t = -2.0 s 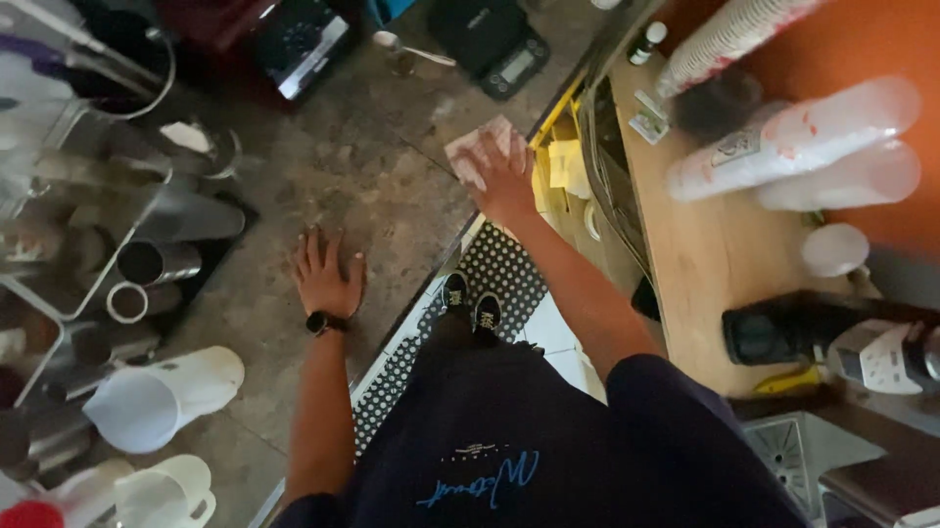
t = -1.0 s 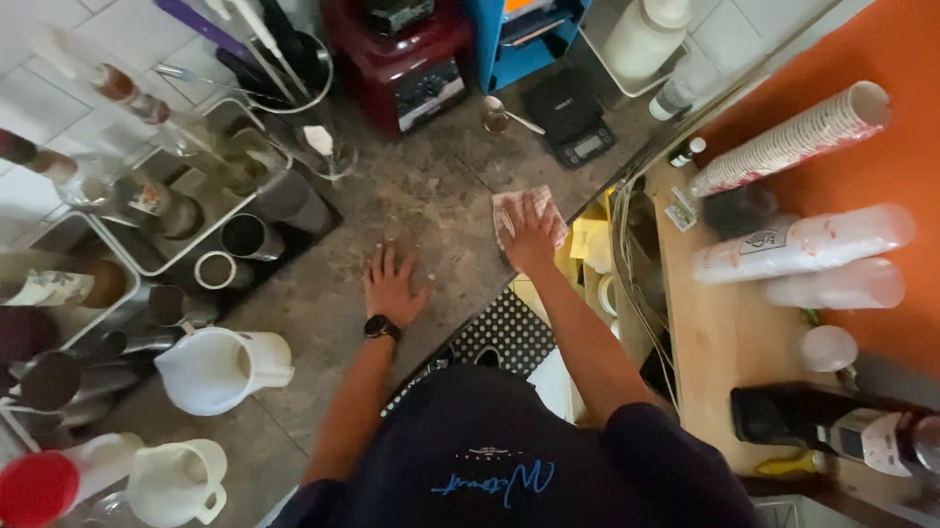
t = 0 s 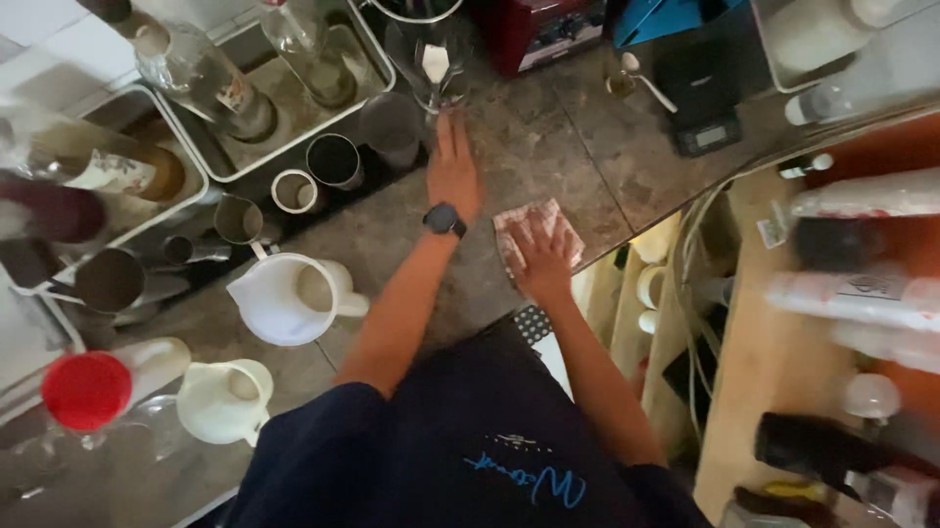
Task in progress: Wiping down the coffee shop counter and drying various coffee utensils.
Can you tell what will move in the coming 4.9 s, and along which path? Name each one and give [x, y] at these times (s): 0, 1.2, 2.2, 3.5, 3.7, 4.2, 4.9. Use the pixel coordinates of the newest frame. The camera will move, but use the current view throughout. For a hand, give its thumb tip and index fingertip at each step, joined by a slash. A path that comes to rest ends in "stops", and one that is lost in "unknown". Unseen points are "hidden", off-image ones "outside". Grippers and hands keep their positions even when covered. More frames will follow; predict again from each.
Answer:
red and white checked cloth: [538, 238] [509, 167] [526, 159] [554, 215] [505, 249] [494, 279] [494, 279]
clear glass holding strainer and white utensil: [436, 73] [466, 214] [484, 176] [460, 77] stops
large translucent measuring pitcher: [294, 298] [294, 298] [294, 298] [294, 298] [294, 298] [294, 298] [210, 323]
small white plastic jug: [225, 400] [225, 400] [225, 400] [225, 400] [225, 400] [225, 400] [209, 416]
left hand: [476, 152]/[458, 115] [460, 255]/[462, 254] [474, 210]/[473, 204] [475, 300]/[467, 292] [428, 355]/[417, 349] [307, 396]/[272, 368] [314, 384]/[317, 367]
right hand: [507, 251]/[512, 220] [492, 204]/[475, 165] [502, 190]/[506, 146] [512, 229]/[530, 192] [475, 267]/[474, 228] [365, 342]/[368, 292] [282, 360]/[274, 336]

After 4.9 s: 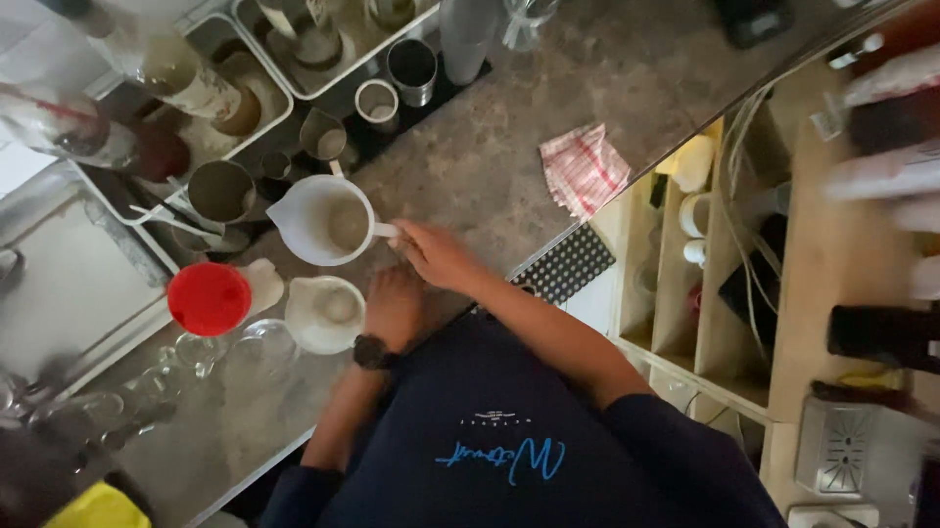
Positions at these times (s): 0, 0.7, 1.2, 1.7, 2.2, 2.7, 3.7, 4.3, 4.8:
red and white checked cloth: [585, 172] [480, 141] [606, 141] [618, 143] [574, 172] [566, 162] [629, 158] [627, 199] [636, 206]
left hand: [414, 288]/[415, 273] [467, 272]/[450, 238] [481, 250]/[473, 211] [496, 227]/[475, 199] [503, 228]/[480, 204] [516, 232]/[488, 201] [515, 214]/[494, 191] [610, 185]/[586, 163] [604, 184]/[625, 178]
right hand: [403, 242]/[392, 222] [449, 177]/[458, 136] [562, 167]/[579, 133] [581, 163]/[598, 132] [547, 196]/[554, 161] [542, 190]/[545, 157] [654, 171]/[643, 171] [644, 214]/[651, 181] [673, 201]/[648, 184]

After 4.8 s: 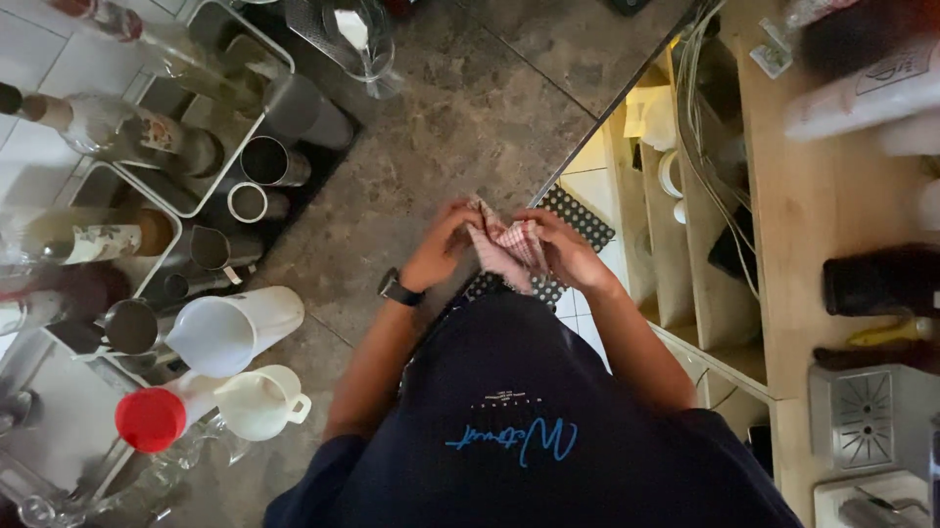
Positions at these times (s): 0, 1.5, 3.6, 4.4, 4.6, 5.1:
red and white checked cloth: [505, 245] [492, 201] [475, 216] [529, 98] [488, 161] [483, 150]
left hand: [467, 230]/[480, 224] [479, 199]/[474, 167] [406, 220]/[408, 189] [421, 227]/[400, 201] [419, 225]/[395, 195] [420, 222]/[396, 192]
right hand: [540, 234]/[519, 214] [487, 251]/[488, 234] [521, 191]/[523, 172] [484, 122]/[497, 81] [469, 176]/[465, 151] [472, 174]/[454, 150]

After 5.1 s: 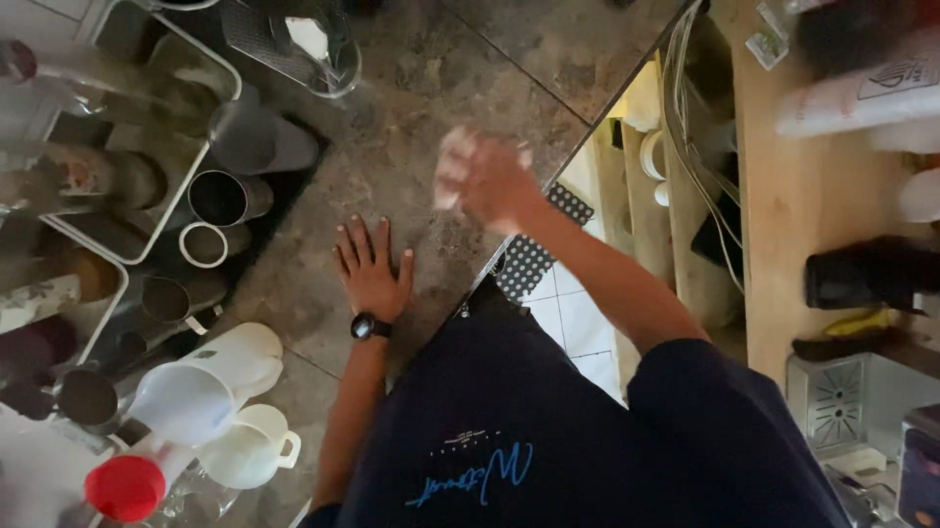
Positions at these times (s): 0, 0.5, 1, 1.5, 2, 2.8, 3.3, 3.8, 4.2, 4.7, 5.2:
red and white checked cloth: [477, 169] [467, 81] [536, 111] [553, 116] [531, 135] [558, 66] [564, 57] [548, 71] [463, 91] [484, 38] [564, 72]
right hand: [467, 195]/[446, 168] [432, 109]/[427, 76] [504, 152]/[491, 100] [510, 135]/[521, 86] [514, 148]/[515, 113] [523, 71]/[536, 32] [520, 70]/[534, 22] [509, 84]/[515, 42] [448, 125]/[423, 85] [450, 59]/[448, 11] [529, 98]/[532, 61]

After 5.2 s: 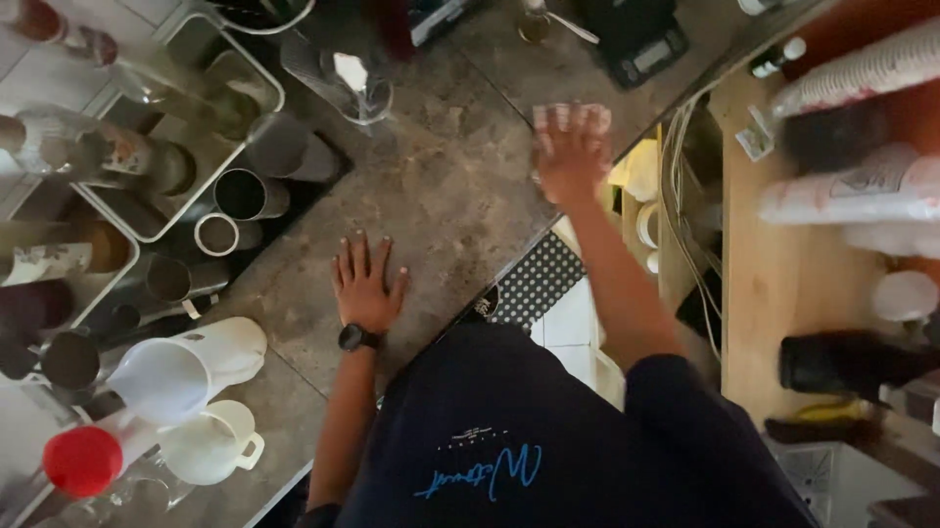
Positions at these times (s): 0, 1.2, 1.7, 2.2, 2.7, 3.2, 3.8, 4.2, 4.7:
red and white checked cloth: [571, 139] [402, 297] [370, 252] [360, 308] [399, 281] [431, 246] [434, 203] [432, 244] [529, 197]
left hand: [408, 271]/[390, 239] [447, 309]/[432, 271] [413, 237]/[366, 216] [402, 307]/[364, 274] [436, 299]/[416, 255] [470, 268]/[453, 224] [477, 209]/[450, 172] [472, 255]/[448, 216] [560, 196]/[542, 164]
right hand: [537, 156]/[544, 125] [495, 273]/[509, 243] [495, 273]/[511, 242] [498, 274]/[512, 242] [498, 275]/[513, 241] [507, 267]/[514, 237] [552, 232]/[574, 204] [568, 207]/[589, 179] [570, 212]/[583, 180]

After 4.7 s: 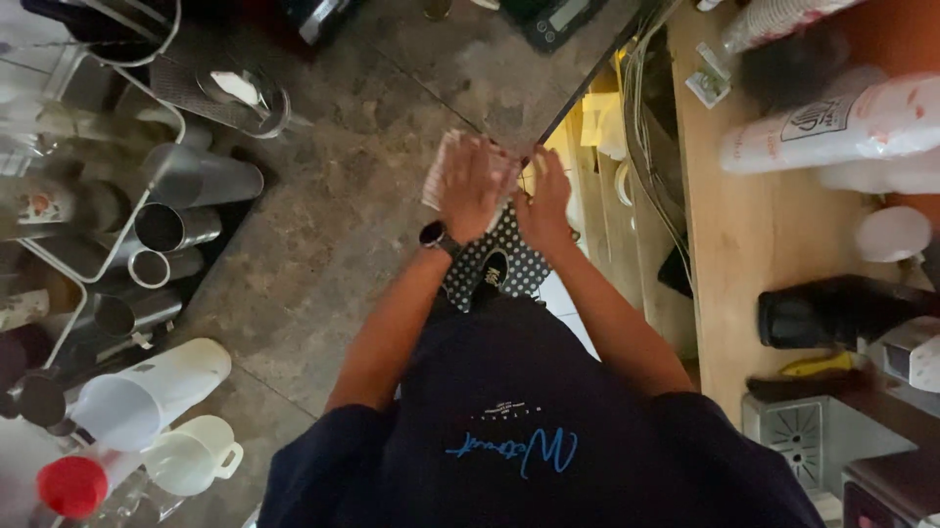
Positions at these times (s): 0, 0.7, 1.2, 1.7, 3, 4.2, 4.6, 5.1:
red and white checked cloth: [470, 173] [468, 193] [463, 182] [491, 143] [515, 137] [494, 159] [463, 181] [457, 183]
left hand: [502, 168]/[479, 134] [400, 212]/[372, 183] [401, 215]/[375, 189] [401, 215]/[373, 193] [404, 217]/[376, 193] [400, 223]/[376, 196] stops
right hand: [513, 184]/[522, 147] [453, 218]/[437, 184] [447, 211]/[441, 177] [475, 173]/[466, 134] [491, 156]/[477, 121] [471, 187]/[465, 149] [450, 209]/[434, 174] [443, 211]/[427, 175]

